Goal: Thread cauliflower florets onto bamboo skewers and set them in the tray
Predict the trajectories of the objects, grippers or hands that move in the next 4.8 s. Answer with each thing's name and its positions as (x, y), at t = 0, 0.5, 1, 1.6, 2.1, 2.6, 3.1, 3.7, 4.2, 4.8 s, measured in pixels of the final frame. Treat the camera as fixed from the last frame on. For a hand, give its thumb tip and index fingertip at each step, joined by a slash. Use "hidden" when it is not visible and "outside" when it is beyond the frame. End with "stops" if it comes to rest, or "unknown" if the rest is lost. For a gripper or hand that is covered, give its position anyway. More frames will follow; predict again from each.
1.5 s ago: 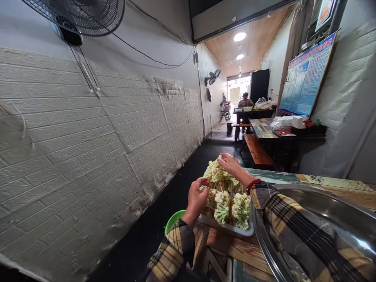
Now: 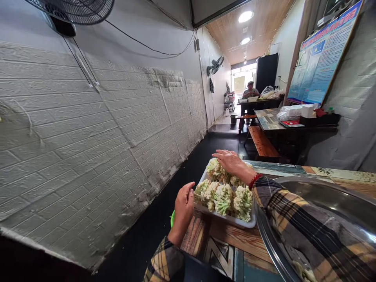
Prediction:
left hand: (192, 190)/(196, 184) (190, 209)/(190, 199) outside/(232, 256) outside/(335, 264) outside/(352, 277) outside outside outside outside outside
right hand: (219, 159)/(213, 157) (234, 153)/(228, 144) outside outside outside outside outside outside unknown

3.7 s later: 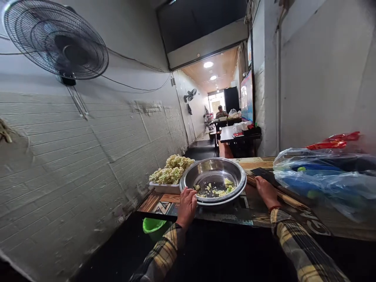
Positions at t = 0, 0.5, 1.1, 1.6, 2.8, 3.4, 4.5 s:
thin bamboo skewer: hidden (282, 150) (259, 209) (262, 215) (233, 184) (226, 182) (228, 190)
left hand: (194, 196)/(199, 194) (193, 196)/(198, 196) (193, 196)/(198, 195) (192, 195)/(197, 193) (193, 198)/(196, 191) (191, 195)/(195, 189) (218, 178)/(221, 176)
right hand: (256, 180)/(255, 180) (282, 152)/(278, 148) (257, 201)/(255, 200) (262, 201)/(259, 199) (226, 167)/(229, 166) (222, 171)/(224, 171) (226, 171)/(226, 166)

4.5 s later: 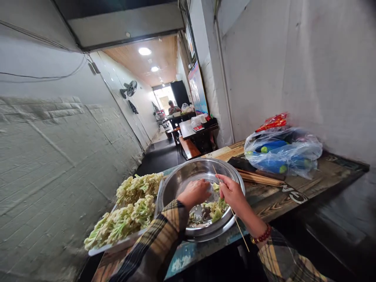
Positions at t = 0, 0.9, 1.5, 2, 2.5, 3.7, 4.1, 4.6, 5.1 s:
thin bamboo skewer: (231, 208) (232, 207) (222, 225) (222, 225) (223, 232) (224, 233) (225, 234) (221, 231) (220, 232)
small slender cauliflower floret: hidden (193, 187) (187, 194) (186, 193) (187, 193) (186, 194) stops
left hand: (209, 194)/(211, 190) (192, 189)/(189, 188) (187, 198)/(186, 190) (186, 197)/(188, 192) (184, 194)/(186, 190) (183, 195)/(184, 192) (187, 197)/(186, 193) (183, 195)/(188, 193) (184, 195)/(185, 197)
right hand: (220, 183)/(214, 176) (215, 185)/(211, 179) (204, 206)/(198, 199) (206, 206)/(198, 197) (203, 209)/(196, 201) (203, 211)/(194, 202) (204, 210)/(195, 201) (203, 210)/(194, 201) (201, 212)/(194, 203)

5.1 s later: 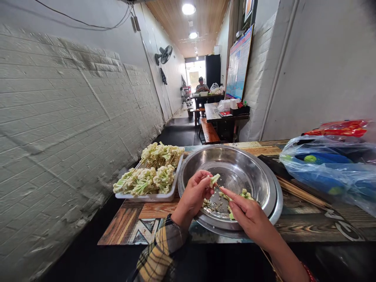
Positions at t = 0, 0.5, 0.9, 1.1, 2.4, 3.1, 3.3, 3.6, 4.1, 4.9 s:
thin bamboo skewer: (250, 232) (246, 231) (246, 233) (246, 231) (244, 232) (249, 234) (250, 235) (250, 235) (255, 235) (259, 233)
small slender cauliflower floret: (214, 179) (212, 180) (212, 182) (212, 182) (213, 183) (221, 183) (219, 183) (222, 182) stops
left hand: (213, 178)/(211, 179) (212, 181)/(211, 179) (211, 184)/(210, 183) (212, 183)/(211, 184) (215, 184)/(211, 185) (220, 182)/(220, 186) (221, 183)/(216, 185) (221, 183)/(219, 184) (221, 182)/(220, 182) (224, 183)/(223, 180)
right hand: (230, 202)/(219, 189) (229, 204)/(218, 189) (228, 205)/(218, 190) (227, 204)/(217, 190) (227, 204)/(216, 190) (229, 200)/(220, 186) (228, 201)/(219, 190) (231, 200)/(220, 188) (233, 199)/(222, 185) (235, 198)/(224, 182)

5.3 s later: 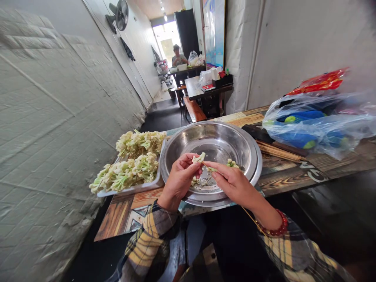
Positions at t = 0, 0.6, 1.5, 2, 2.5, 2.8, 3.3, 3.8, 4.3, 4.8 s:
thin bamboo skewer: (235, 199) (234, 205) (255, 187) (253, 183) (253, 185) (255, 188) (234, 212) (229, 205) stops
small slender cauliflower floret: (199, 158) (197, 162) (229, 140) (230, 141) (229, 140) (229, 145) (200, 176) stops
white round-headed cauliflower floret: hidden hidden hidden hidden hidden (204, 158) (196, 161) (194, 160) (190, 160) (191, 162)
left hand: (202, 163)/(200, 159) (199, 162)/(195, 164) (222, 163)/(227, 161) unknown
right hand: (214, 174)/(203, 163) (210, 177)/(206, 179) (235, 149)/(230, 150) (237, 150)/(229, 151) (236, 150)/(228, 151) (236, 153)/(228, 153) (209, 187)/(202, 185) (210, 182)/(204, 179) stops

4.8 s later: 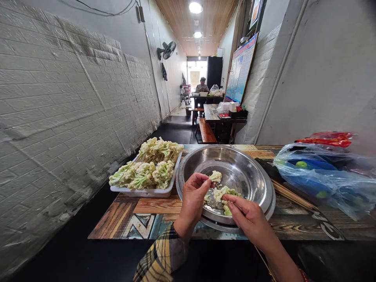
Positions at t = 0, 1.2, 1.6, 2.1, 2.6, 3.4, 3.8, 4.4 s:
thin bamboo skewer: (246, 232) (247, 233) (249, 235) (249, 235) (246, 235) (251, 239) (267, 213) (267, 219)
small slender cauliflower floret: (220, 193) (221, 194) (223, 194) (225, 193) (220, 189) (225, 190) (252, 170) (253, 175)
white round-headed cauliflower floret: (216, 177) (217, 178) (220, 179) (225, 183) (220, 179) (229, 182) (253, 165) (254, 170)
left hand: (212, 180)/(209, 181) (214, 182)/(210, 183) (217, 184)/(214, 185) (217, 181)/(220, 184) (215, 179)/(216, 189) (227, 180)/(225, 190) (237, 173)/(236, 176) unknown
right hand: (229, 204)/(220, 199) (229, 204)/(221, 200) (230, 202)/(222, 203) (231, 199)/(225, 203) (227, 202)/(221, 205) (233, 195)/(229, 204) (257, 172)/(248, 178) (258, 182)/(248, 181)

